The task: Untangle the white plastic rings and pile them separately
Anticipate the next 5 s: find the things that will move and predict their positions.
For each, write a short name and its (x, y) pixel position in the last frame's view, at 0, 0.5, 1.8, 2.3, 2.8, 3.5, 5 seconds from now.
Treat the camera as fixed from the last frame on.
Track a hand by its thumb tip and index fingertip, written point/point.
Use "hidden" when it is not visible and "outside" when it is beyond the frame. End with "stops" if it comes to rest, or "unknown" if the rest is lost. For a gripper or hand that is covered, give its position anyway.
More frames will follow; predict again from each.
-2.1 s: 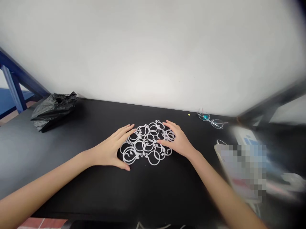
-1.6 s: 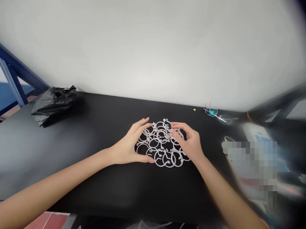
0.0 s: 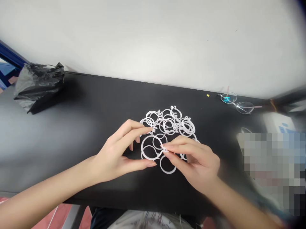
white plastic ring: (152, 147) (150, 146) (110, 110) stops
white plastic ring: (150, 155) (150, 155) (149, 155) (151, 152) (153, 146) (149, 146) (118, 117)
left hand: (154, 160)/(153, 134) (149, 156)/(153, 135) (144, 166)/(148, 155) (144, 159)/(145, 165) (151, 155)/(155, 133) (147, 156)/(155, 135) (127, 125)/(127, 109)
right hand: (167, 152)/(163, 150) (172, 154)/(164, 149) (174, 140)/(168, 138) (167, 151)/(163, 141) (169, 147)/(166, 144) (172, 151)/(164, 148) (185, 139)/(178, 137)

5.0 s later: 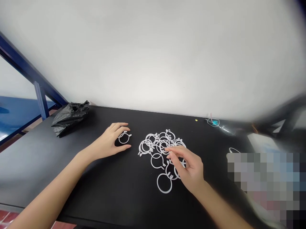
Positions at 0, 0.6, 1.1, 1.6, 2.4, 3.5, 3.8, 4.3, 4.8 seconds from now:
pile of white plastic rings: (164, 155) (168, 149) (168, 149) (172, 152) stops
left hand: (130, 145)/(131, 132) (147, 178)/(155, 147) (142, 164)/(147, 144) (148, 165)/(151, 152) (151, 168)/(157, 153) (151, 169)/(154, 153) (151, 171)/(154, 161) (148, 162)/(147, 159) (148, 166)/(151, 150)
right hand: (172, 153)/(166, 151) (166, 158)/(164, 141) (170, 150)/(166, 147) (163, 159)/(159, 155) (160, 158)/(159, 159) (168, 151)/(165, 151) (161, 156)/(159, 158) (162, 159)/(156, 156) (163, 162)/(155, 159)

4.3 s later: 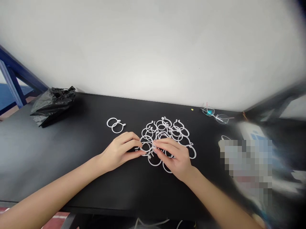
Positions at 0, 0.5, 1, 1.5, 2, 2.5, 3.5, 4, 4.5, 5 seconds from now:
white plastic ring: (147, 145) (144, 146) (144, 146) (143, 147) (121, 120) (118, 122) (121, 121) stops
white plastic ring: hidden hidden hidden hidden (143, 148) (143, 148) (145, 151) (140, 151) (145, 153) (151, 154)
left hand: (144, 151)/(142, 148) (143, 154)/(147, 139) (143, 155)/(146, 141) (143, 154)/(146, 142) (126, 125)/(120, 119) (121, 125)/(115, 117) (142, 152)/(140, 149) (136, 145)/(135, 148) (142, 145)/(139, 149) (145, 149)/(146, 150)
right hand: (158, 148)/(152, 145) (159, 151)/(151, 148) (160, 151)/(151, 147) (159, 151)/(150, 148) (171, 143)/(166, 134) (168, 143)/(163, 138) (163, 146)/(157, 143) (155, 149)/(151, 151) (149, 160)/(148, 145) (152, 158)/(149, 148)

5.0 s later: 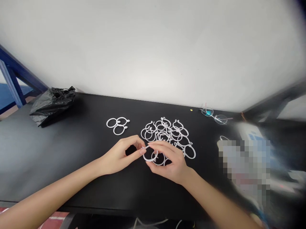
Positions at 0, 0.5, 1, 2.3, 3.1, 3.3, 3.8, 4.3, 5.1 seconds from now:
white plastic ring: (150, 153) (152, 151) (152, 152) (122, 124) (127, 123) stops
white plastic ring: (146, 134) (146, 134) (146, 134) (146, 134) (146, 134) (148, 136) (147, 140) (144, 147) (135, 154)
left hand: (144, 149)/(145, 150) (143, 151)/(146, 152) (143, 153)/(148, 150) (120, 126)/(118, 128) (139, 146)/(147, 138) (140, 147)/(147, 141) (140, 145)/(141, 147) (138, 139)/(144, 144) (141, 161)/(138, 152)
right hand: (151, 158)/(148, 148) (151, 157)/(150, 144) (151, 156)/(151, 142) (156, 150)/(153, 145) (159, 147)/(153, 147) (158, 147)/(153, 148) (158, 147)/(154, 141) (154, 152)/(148, 150) (149, 160)/(141, 157)

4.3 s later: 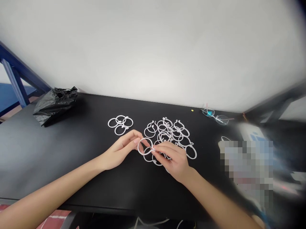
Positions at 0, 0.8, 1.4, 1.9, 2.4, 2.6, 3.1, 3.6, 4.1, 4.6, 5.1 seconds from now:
white plastic ring: (145, 146) (137, 154) (123, 131) (120, 128) stops
white plastic ring: (150, 132) (150, 132) (150, 132) (150, 132) (150, 132) (148, 133) (140, 139) (144, 151) (143, 147) (138, 139) (112, 126)
left hand: (139, 138)/(145, 143) (142, 161)/(139, 152) (132, 133)/(125, 128) (127, 129)/(123, 121) (145, 157)/(149, 143) (144, 158)/(148, 142) (142, 149)/(142, 142) (145, 159)/(147, 154) (147, 155)/(148, 142) (139, 145)/(141, 133) (116, 130)/(116, 121)
right hand: (155, 152)/(150, 150) (150, 160)/(142, 156) (157, 152)/(151, 147) (158, 150)/(152, 147) (158, 149)/(152, 147) (158, 149)/(152, 147) (161, 147)/(154, 146) (154, 151)/(149, 148) (157, 152)/(150, 148) (156, 152)/(157, 131) (161, 145)/(163, 129)

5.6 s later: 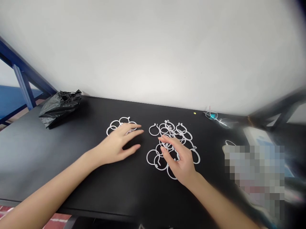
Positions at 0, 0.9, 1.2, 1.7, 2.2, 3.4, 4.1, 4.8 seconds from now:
white plastic ring: (154, 130) (150, 144) (150, 149) (147, 150) (145, 149) (127, 133) stops
white plastic ring: (153, 157) (153, 157) (153, 157) (153, 157) (153, 157) (153, 157) (146, 155) (149, 152)
left hand: (137, 144)/(144, 132) (144, 149)/(144, 151) (145, 155)/(146, 158) (148, 157)/(151, 148) (145, 155)/(149, 145) (146, 165)/(153, 153) (146, 158)/(146, 161) (146, 156)/(146, 161)
right hand: (164, 148)/(161, 138) (161, 150)/(157, 140) (159, 151)/(154, 148) (158, 154)/(155, 154) (157, 157)/(154, 147) (160, 151)/(158, 147) (158, 153)/(154, 150) (158, 155)/(156, 147)

